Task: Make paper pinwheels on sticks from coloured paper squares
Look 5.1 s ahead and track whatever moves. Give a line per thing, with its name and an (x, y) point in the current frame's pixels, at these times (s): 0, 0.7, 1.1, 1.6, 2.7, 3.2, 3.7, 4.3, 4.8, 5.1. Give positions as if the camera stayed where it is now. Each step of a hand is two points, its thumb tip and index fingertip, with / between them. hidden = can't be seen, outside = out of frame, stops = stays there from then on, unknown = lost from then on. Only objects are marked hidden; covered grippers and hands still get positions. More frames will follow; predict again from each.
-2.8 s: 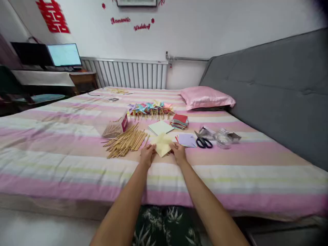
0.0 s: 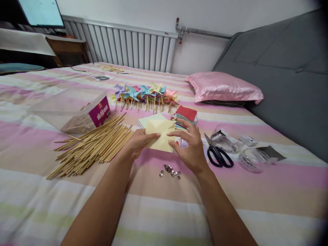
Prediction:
pale yellow pinwheel paper: (160, 135) (161, 133) (163, 132) (163, 132) (164, 130) (162, 134) (165, 136) (165, 139) stops
left hand: (162, 135)/(162, 134) (162, 134)/(163, 133) (165, 133)/(164, 135) (163, 131)/(161, 135) (158, 126)/(158, 125) (161, 133)/(161, 134) (165, 136)/(165, 137) (167, 139)/(167, 141) stops
right hand: (173, 140)/(169, 134) (168, 146)/(165, 143) (168, 144)/(164, 145) (168, 141)/(166, 144) (169, 141)/(166, 140) (171, 146)/(166, 141) (169, 144)/(169, 147) (170, 140)/(171, 145) stops

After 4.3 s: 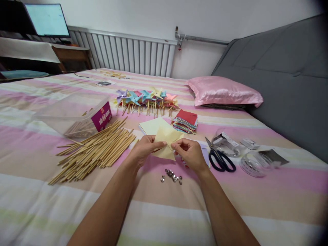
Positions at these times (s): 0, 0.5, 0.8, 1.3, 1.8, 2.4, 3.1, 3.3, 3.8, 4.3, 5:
pale yellow pinwheel paper: (167, 143) (167, 144) (167, 143) (170, 141) (169, 142) (162, 136) (164, 134) (166, 135) (168, 136) (168, 136) (171, 137)
left hand: (169, 144)/(168, 145) (170, 144)/(168, 147) (170, 145)/(168, 144) (171, 141)/(171, 137) (171, 141)/(170, 137) (160, 133)/(158, 131) (165, 135)/(165, 135) (168, 136)/(167, 134) (172, 137)/(171, 135) (172, 138)/(171, 137) (173, 139)/(173, 136)
right hand: (172, 144)/(173, 149) (171, 145)/(174, 150) (171, 145)/(173, 150) (174, 140)/(184, 124) (177, 138)/(182, 127) (175, 145)/(173, 140) (170, 141)/(169, 143) (171, 140)/(171, 143) (173, 139)/(174, 144) (172, 139)/(174, 144) (175, 139)/(175, 142)

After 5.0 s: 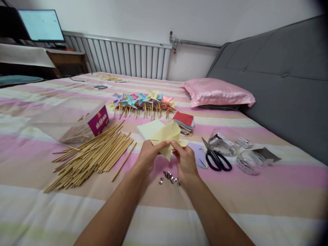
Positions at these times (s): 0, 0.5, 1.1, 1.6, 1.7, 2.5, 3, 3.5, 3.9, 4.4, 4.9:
pale yellow pinwheel paper: (168, 139) (170, 146) (165, 143) (158, 139) (159, 139) (163, 136) (165, 136) (166, 137) (163, 138) (168, 139) (170, 146)
left hand: (170, 141)/(170, 139) (170, 143)/(169, 147) (166, 142)/(165, 142) (161, 137)/(159, 136) (162, 138)/(159, 137) (166, 139)/(165, 139) (169, 141)/(168, 140) (169, 142)/(167, 144) (166, 138)/(165, 139) (171, 141)/(170, 141) (165, 137)/(167, 143)
right hand: (172, 141)/(172, 144) (172, 145)/(173, 149) (173, 141)/(174, 137) (164, 153)/(156, 147) (162, 153)/(157, 149) (168, 142)/(166, 145) (169, 142)/(168, 148) (168, 143)/(167, 147) (168, 143)/(176, 140) (171, 142)/(172, 143) (174, 145)/(173, 146)

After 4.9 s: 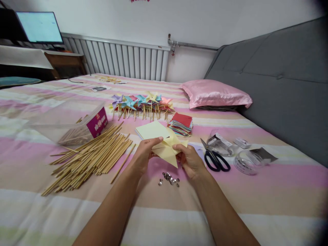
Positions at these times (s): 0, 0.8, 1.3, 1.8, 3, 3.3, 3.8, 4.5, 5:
pale yellow pinwheel paper: (169, 148) (167, 148) (158, 141) (159, 139) (164, 138) (161, 139) (163, 140) (157, 139) (157, 139)
left hand: (164, 138)/(166, 144) (167, 148)/(165, 150) (157, 139)/(155, 136) (161, 140)/(158, 143) (166, 142)/(165, 147) (164, 141)/(161, 146) (165, 142)/(162, 148) (155, 140)/(154, 143) (156, 140)/(156, 143)
right hand: (173, 146)/(172, 147) (168, 147)/(167, 144) (159, 158)/(152, 150) (162, 148)/(160, 149) (165, 144)/(166, 150) (167, 144)/(167, 150) (168, 143)/(168, 149) (167, 181)/(162, 174) (160, 189)/(155, 187)

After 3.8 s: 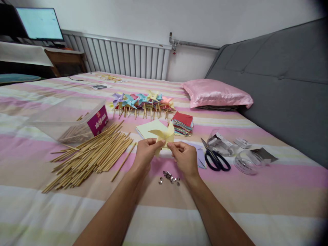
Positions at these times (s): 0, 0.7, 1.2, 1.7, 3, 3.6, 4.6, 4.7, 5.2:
pale yellow pinwheel paper: (164, 139) (158, 138) stops
silver thumbtack: (160, 182) (160, 182) hidden hidden (166, 163) (166, 164) (165, 164) hidden hidden
left hand: (166, 141)/(163, 146) (156, 139)/(155, 141) stops
right hand: (169, 142)/(168, 147) (167, 179)/(162, 173) (161, 187)/(155, 186) (169, 173)/(161, 175) (171, 161)/(164, 160) (171, 163)/(165, 164) (169, 161)/(163, 163) (170, 160)/(163, 162) (172, 159)/(164, 160)

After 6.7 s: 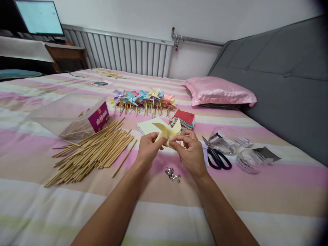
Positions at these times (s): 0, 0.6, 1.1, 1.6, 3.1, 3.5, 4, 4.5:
pale yellow pinwheel paper: (168, 135) (169, 136) (169, 136) (173, 136) (174, 138) (176, 139) (172, 138) (174, 141)
left hand: (169, 138)/(168, 141) (173, 139)/(170, 143) (172, 139)/(170, 143) (172, 139)/(170, 141) (174, 142)/(170, 144) (174, 143)/(174, 144) (171, 141)/(171, 143) (174, 144)/(172, 148)
right hand: (171, 141)/(170, 139) (172, 139)/(172, 139) (172, 140)/(171, 140) (173, 139)/(179, 131) (173, 140)/(172, 135) (174, 139)/(173, 135) (177, 138)/(173, 137) (172, 142)/(172, 138)

